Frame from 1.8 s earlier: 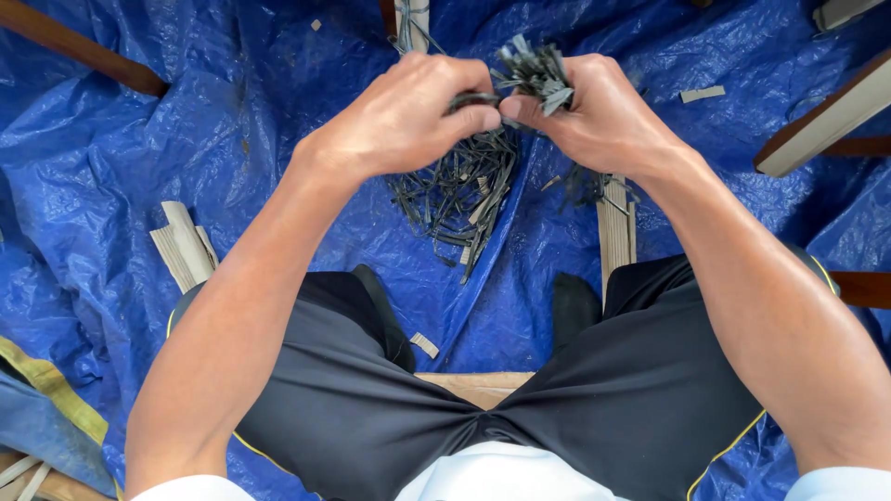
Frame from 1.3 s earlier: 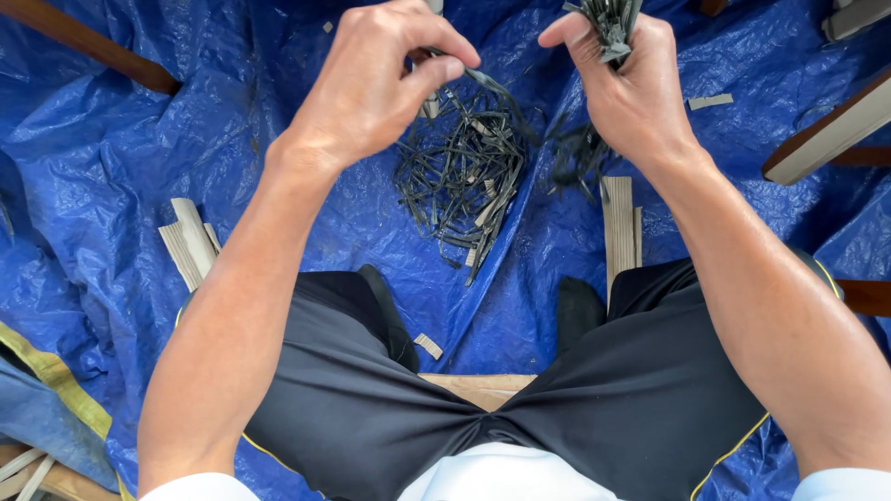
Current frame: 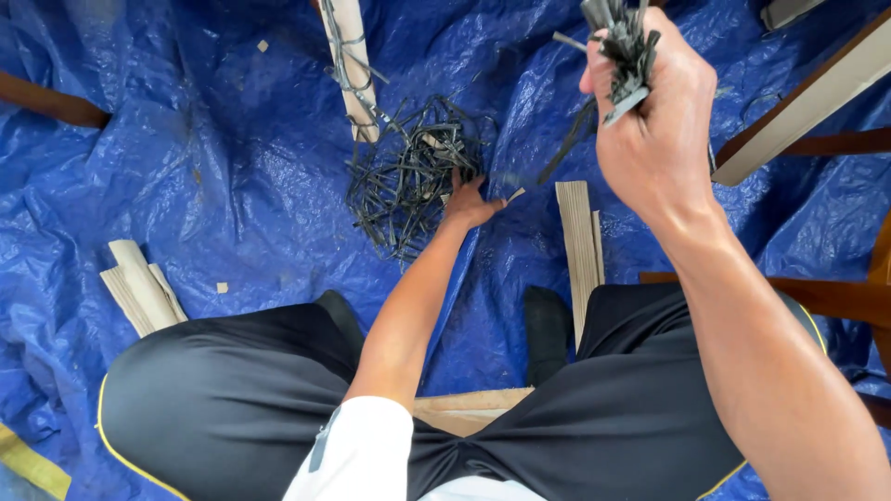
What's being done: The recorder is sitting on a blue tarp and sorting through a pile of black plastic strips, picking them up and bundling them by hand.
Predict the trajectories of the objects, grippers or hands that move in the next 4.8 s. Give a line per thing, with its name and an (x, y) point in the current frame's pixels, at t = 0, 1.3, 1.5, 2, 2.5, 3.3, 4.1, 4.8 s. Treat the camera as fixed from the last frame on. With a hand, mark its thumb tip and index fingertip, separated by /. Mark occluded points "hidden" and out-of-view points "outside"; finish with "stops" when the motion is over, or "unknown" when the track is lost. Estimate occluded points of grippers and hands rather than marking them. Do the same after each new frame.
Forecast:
bundle of black plastic strips: (622, 67) (524, 112) (524, 112) (506, 132) (518, 125) (551, 108) (529, 107) (533, 186)
left hand: (501, 203)/(482, 176) (459, 152)/(464, 139) (442, 136)/(451, 121) (469, 168)/(482, 153) (471, 158)/(484, 146) (502, 161)/(507, 146) (533, 155)/(517, 145) (543, 132)/(576, 61)
right hand: (597, 42)/(593, 68) (502, 54)/(502, 99) (515, 54)/(505, 99) (500, 69)/(467, 83) (521, 49)/(497, 87) (575, 18)/(542, 58) (524, 52)/(506, 100) (486, 120)/(506, 104)

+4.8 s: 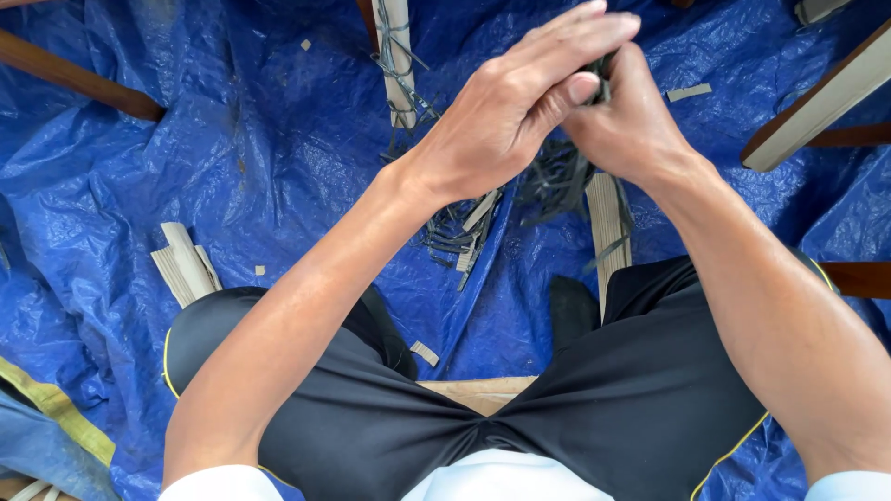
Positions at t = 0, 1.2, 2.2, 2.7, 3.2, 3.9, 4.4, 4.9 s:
bundle of black plastic strips: (568, 153) (645, 42) (570, 126) (606, 109) (643, 76) (562, 111) (604, 92) (626, 92)
small bunch of black plastic strips: hidden (467, 181) (479, 120) (475, 125) (404, 86) (488, 168) (453, 130) (379, 90)
left hand: (584, 86)/(616, 23) (460, 186)/(458, 182) (477, 149)/(471, 183) (467, 144)/(477, 165) (406, 99)/(423, 123) (461, 161)/(463, 170) (436, 141)/(438, 163) (376, 83)/(397, 102)
right hand: (526, 89)/(545, 75) (600, 17)/(631, 57) (560, 27)/(528, 48) outside/(584, 19) outside (558, 44)/(529, 59) outside outside/(679, 18)

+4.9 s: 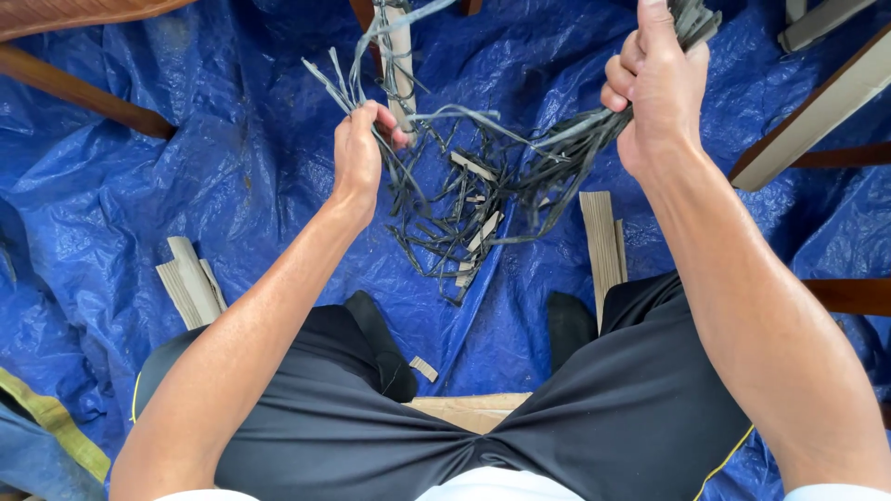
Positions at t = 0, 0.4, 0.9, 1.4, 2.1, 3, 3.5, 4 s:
bundle of black plastic strips: (606, 122) (608, 120) (522, 158) (551, 137) (558, 125) (550, 119) (523, 108) (510, 119)
small bunch of black plastic strips: (373, 118) (344, 80) (421, 96) (478, 140) (405, 100) (441, 115) (474, 144) (429, 93)
left hand: (370, 112)/(391, 129) (356, 73)/(376, 108) (429, 101)/(442, 138) (482, 146)/(480, 168) (417, 96)/(456, 126) (454, 111)/(498, 140) (495, 138)/(513, 176) (449, 80)/(465, 36)
right hand: outside/(653, 55) outside/(669, 49) (498, 68)/(481, 83) (564, 23)/(548, 51) (563, 19)/(548, 44) (547, 32)/(531, 60) (483, 91)/(482, 116) (477, 95)/(475, 87)

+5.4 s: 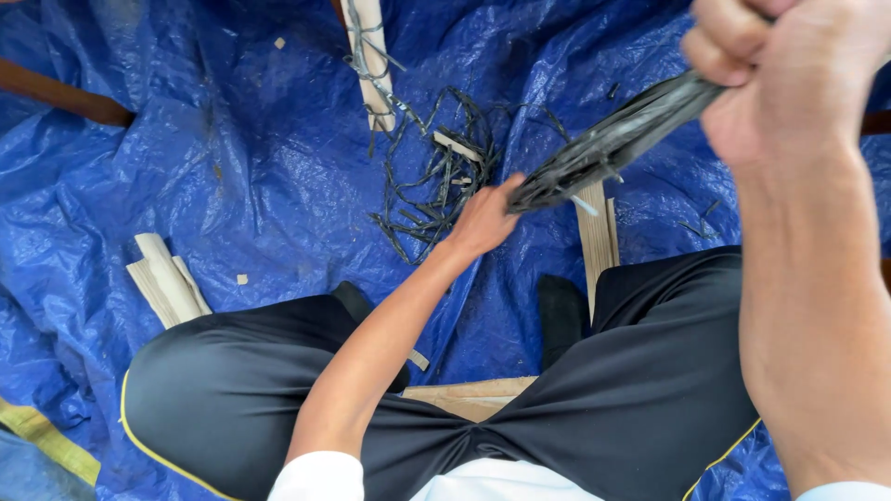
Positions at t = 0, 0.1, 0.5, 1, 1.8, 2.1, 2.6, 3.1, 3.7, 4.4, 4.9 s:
bundle of black plastic strips: (640, 125) (667, 126) (711, 123) (640, 137) (645, 86) (684, 89) (674, 129) (626, 146) (555, 133) (598, 97) (544, 91)
single black plastic strip: hidden hidden (557, 129) (550, 89) hidden hidden hidden hidden hidden hidden hidden
tangled clump of black plastic strips: hidden hidden hidden hidden hidden hidden (472, 202) (465, 147) (479, 190) (471, 197) (418, 76)
left hand: (523, 208)/(519, 189) (494, 221)/(490, 208) (528, 150)/(527, 130) (552, 89)/(558, 66) (535, 164)/(549, 158) (488, 179)/(497, 173) (487, 214)/(478, 201) (469, 148)/(479, 153) (466, 204)/(462, 202) (451, 210)/(453, 207) (435, 83)/(455, 83)
right hand: outside/(793, 29) outside/(862, 40) (717, 6)/(773, 39) (652, 29)/(615, 62) outside outside/(711, 6) outside/(682, 58) (608, 30)/(598, 73) (534, 63)/(504, 90) outside/(598, 18) (506, 82)/(500, 108)

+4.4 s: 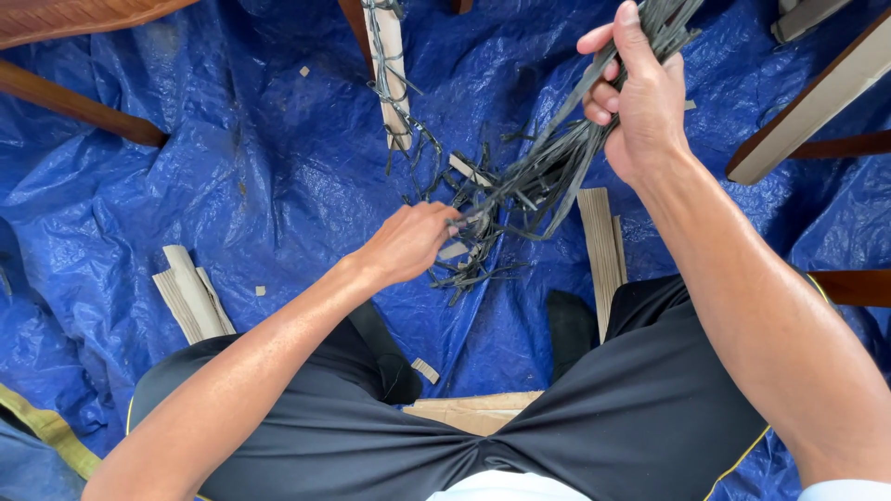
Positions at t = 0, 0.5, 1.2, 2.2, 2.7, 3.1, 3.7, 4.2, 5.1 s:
bundle of black plastic strips: (592, 125) (537, 121) (539, 157) (524, 194) (551, 153) (536, 167) (572, 138) (606, 117) (635, 129)
tangled clump of black plastic strips: (471, 217) (418, 103) (429, 104) (450, 111) (478, 140) (487, 153) (474, 149) (436, 140) hidden
left hand: (450, 230)/(453, 227) (434, 110)/(454, 110) (471, 107)/(471, 107) (450, 109)/(486, 118) (485, 142)/(509, 155) (488, 154)/(507, 145) (474, 157)/(483, 180) (455, 150)/(437, 155) (420, 245)/(429, 237)
right hand: (629, 9)/(591, 51) (501, 112)/(496, 135) (511, 88)/(488, 108) (507, 94)/(491, 141) (545, 54)/(533, 88) (515, 91)/(484, 121) (592, 26)/(566, 55) outside/(627, 18) (721, 18)/(720, 62)

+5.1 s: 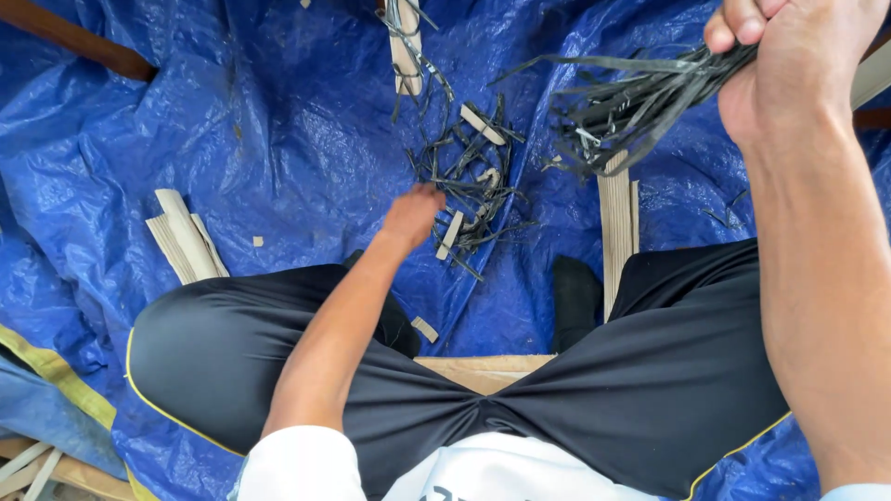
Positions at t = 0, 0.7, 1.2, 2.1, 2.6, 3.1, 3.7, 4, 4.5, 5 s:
bundle of black plastic strips: (675, 86) (639, 124) (555, 143) (606, 93) (574, 84) (602, 81) (617, 108) (687, 103) (693, 87) (642, 82)
left hand: (426, 208)/(436, 201) (466, 130)/(466, 134) (471, 78)/(482, 75) (480, 143)/(490, 145) (540, 104)/(543, 126) (556, 131)/(535, 67) (543, 171)/(544, 151) (461, 200)/(460, 183) (464, 171)/(452, 144) (479, 142)/(480, 137)
right hand: outside/(788, 6) outside/(685, 20) (542, 52)/(529, 90) outside (554, 27)/(528, 36) outside/(600, 52) outside/(660, 30) outside/(827, 20) outside/(704, 48) outside/(637, 46)

